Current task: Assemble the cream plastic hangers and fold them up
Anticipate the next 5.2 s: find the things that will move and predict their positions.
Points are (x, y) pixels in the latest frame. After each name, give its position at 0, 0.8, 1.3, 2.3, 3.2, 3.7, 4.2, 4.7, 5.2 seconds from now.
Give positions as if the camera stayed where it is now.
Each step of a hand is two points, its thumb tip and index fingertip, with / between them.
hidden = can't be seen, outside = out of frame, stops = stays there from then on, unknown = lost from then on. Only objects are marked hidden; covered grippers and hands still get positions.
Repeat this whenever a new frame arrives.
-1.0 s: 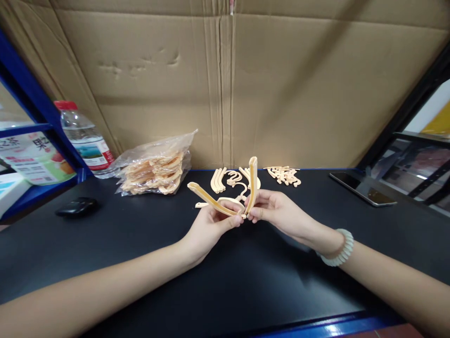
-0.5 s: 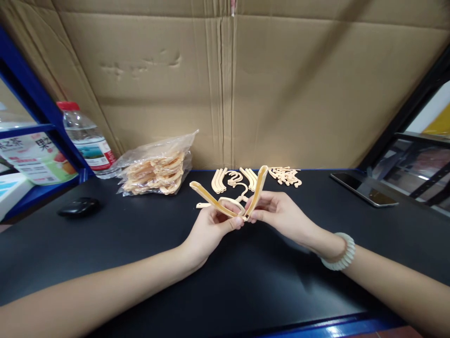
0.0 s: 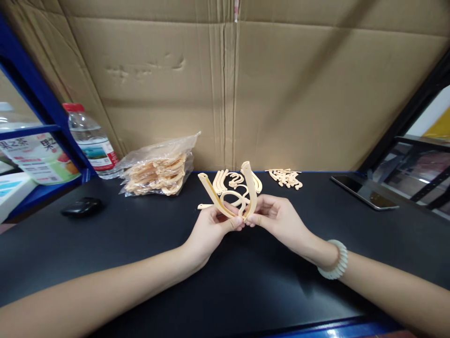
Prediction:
cream hanger arm with hook: (220, 204) (224, 185) (228, 218) (229, 210) stops
cream plastic hanger arm: (252, 190) (273, 185) (274, 214) (272, 209) stops
left hand: (249, 219)/(242, 218) (216, 186)/(217, 180) (217, 215)/(212, 211) (214, 210)/(218, 209) stops
right hand: (244, 220)/(249, 215) (278, 183)/(281, 179) (280, 211)/(284, 205) (278, 209)/(277, 205) (281, 208)/(278, 204) stops

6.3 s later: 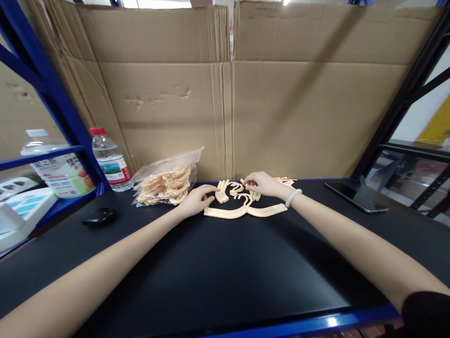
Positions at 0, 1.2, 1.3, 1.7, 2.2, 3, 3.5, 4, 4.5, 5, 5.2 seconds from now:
cream plastic hanger arm: (218, 192) (212, 190) (214, 187) (231, 197) (226, 203) (225, 210) (225, 212) (224, 211) stops
cream plastic hanger hook: (236, 184) (251, 189) (252, 191) (253, 194) (260, 191) (254, 202) (253, 205) (253, 204) (253, 201) (246, 199) (241, 199)
left hand: (215, 197)/(220, 192) (211, 194)/(215, 199) (213, 193)/(217, 197) (238, 212)/(236, 213) (242, 215)/(238, 210) (244, 219)/(240, 218) (246, 220)/(241, 220) (247, 220)/(240, 220) (243, 216)/(234, 210) (250, 221)/(238, 210) (248, 220)/(241, 214)
right hand: (246, 187)/(243, 188) (258, 190)/(254, 186) (258, 193)/(256, 189) (258, 194)/(255, 194) (253, 207)/(253, 205) (249, 213)/(249, 215) (249, 214)/(251, 216) (246, 215)/(250, 217) (245, 214)/(247, 215) (245, 215)/(246, 216) (259, 191)/(254, 196)

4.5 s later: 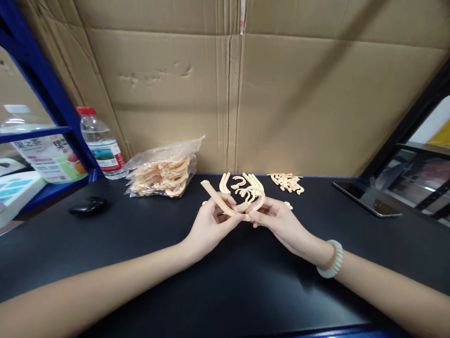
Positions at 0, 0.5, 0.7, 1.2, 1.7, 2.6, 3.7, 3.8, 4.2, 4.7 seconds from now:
cream plastic hanger hook: (258, 199) (250, 196) (244, 196) (243, 195) (241, 196) (243, 197) (239, 208) (239, 206) (239, 199) (239, 192)
cream plastic hanger arm: (259, 184) (259, 184) (259, 184) (259, 184) (270, 187) (254, 187) (256, 194) (256, 193) (255, 197) (265, 198)
left hand: (245, 215)/(235, 208) (253, 222)/(240, 207) (250, 220)/(243, 213) (250, 217)/(242, 214) (250, 217)/(242, 217) (249, 219)/(244, 216) (251, 227)/(247, 223) (250, 225)/(246, 223) (248, 219)/(241, 217) (245, 213)/(238, 211)
right hand: (248, 214)/(249, 215) (247, 215)/(249, 215) (265, 188)/(258, 193) (270, 194)/(259, 195) (268, 193)/(264, 196) (258, 206)/(260, 200) (250, 218)/(246, 209) (250, 219)/(246, 210) (247, 221)/(244, 209) (254, 212)/(257, 203)

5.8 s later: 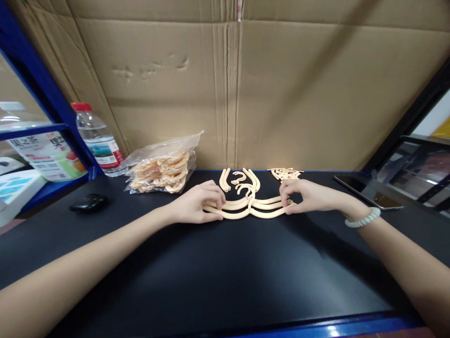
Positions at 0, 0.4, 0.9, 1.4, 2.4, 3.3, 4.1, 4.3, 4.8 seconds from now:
cream plastic hanger arm: (229, 215) (230, 214) (230, 207) stops
cream plastic hanger arm: (273, 214) (274, 212) (271, 205) stops
left hand: (224, 218)/(220, 214) (221, 213)/(224, 211) (224, 207)/(225, 206) (221, 208)/(227, 204) (218, 208)/(228, 204) (218, 206)/(228, 203) (217, 207)/(228, 203) (217, 206)/(228, 203) (219, 200)/(225, 198)
right hand: (285, 211)/(287, 210) (286, 209)/(287, 208) (283, 203)/(279, 200) (284, 202)/(278, 199) (279, 204)/(276, 199) (280, 203)/(275, 198) (281, 203)/(276, 198) (280, 203)/(276, 198) (280, 193)/(275, 191)

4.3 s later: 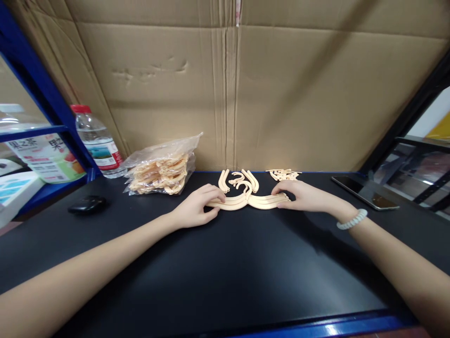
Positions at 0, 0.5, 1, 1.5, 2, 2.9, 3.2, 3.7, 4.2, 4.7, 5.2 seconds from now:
cream plastic hanger arm: (219, 180) (219, 180) (219, 180) (218, 179) (213, 179) (237, 195) (235, 194) (226, 195) (227, 200) stops
cream plastic hanger hook: (238, 175) (238, 175) (238, 175) (237, 167) (276, 160) (272, 175) (275, 176) (269, 180) (263, 186) stops
left hand: (216, 208)/(227, 204) (218, 201)/(223, 199) (224, 172)/(222, 169) (224, 172)/(222, 168) (217, 175)/(214, 170) (238, 205)/(226, 200) (234, 204)/(223, 202) (231, 205)/(220, 201) (233, 207)/(223, 206) (234, 211)/(226, 211) (235, 210)/(226, 210)
right hand: (279, 204)/(274, 199) (278, 194)/(273, 192) (248, 174)/(242, 176) (237, 171)/(237, 172) (270, 168)/(268, 167) (261, 203)/(260, 189) (262, 192)/(264, 196) (257, 202)/(258, 199) (254, 207)/(248, 206) (252, 207)/(253, 208) (251, 206)/(255, 208)

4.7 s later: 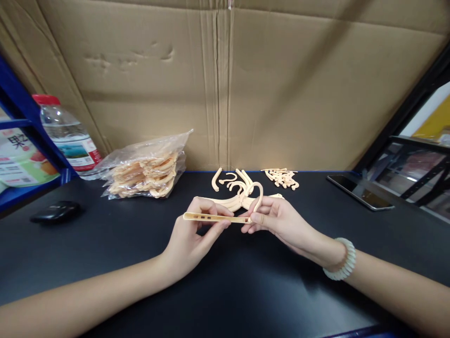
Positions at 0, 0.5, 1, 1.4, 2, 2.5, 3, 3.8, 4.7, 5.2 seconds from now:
cream plastic hanger arm: (216, 218) (216, 216) (217, 214) (217, 209) (216, 206) (213, 206) (208, 206) (209, 210) (209, 216) (212, 212)
cream plastic hanger hook: (259, 195) (261, 195) (260, 196) (256, 195) (244, 194) (248, 193) (239, 194) (233, 205) (228, 217) (231, 211)
cream plastic hanger arm: (249, 179) (249, 179) (249, 179) (249, 179) (249, 179) (253, 179) (263, 175) (256, 190) (256, 200) (253, 208)
left hand: (225, 220)/(215, 222) (226, 220)/(216, 220) (228, 216)/(217, 212) (230, 206)/(217, 203) (242, 219)/(236, 219) (242, 220)/(234, 218) (241, 223)/(234, 216) (242, 227)/(235, 224) (244, 230)/(237, 230) (242, 231)/(234, 230)
right hand: (245, 216)/(248, 216) (244, 215)/(250, 216) (244, 216)/(250, 218) (244, 212)/(244, 218) (262, 185)/(254, 185) (262, 189)/(253, 193) (277, 166)/(270, 164) (247, 216)/(245, 210) (242, 226)/(238, 222) (240, 231)/(237, 227)

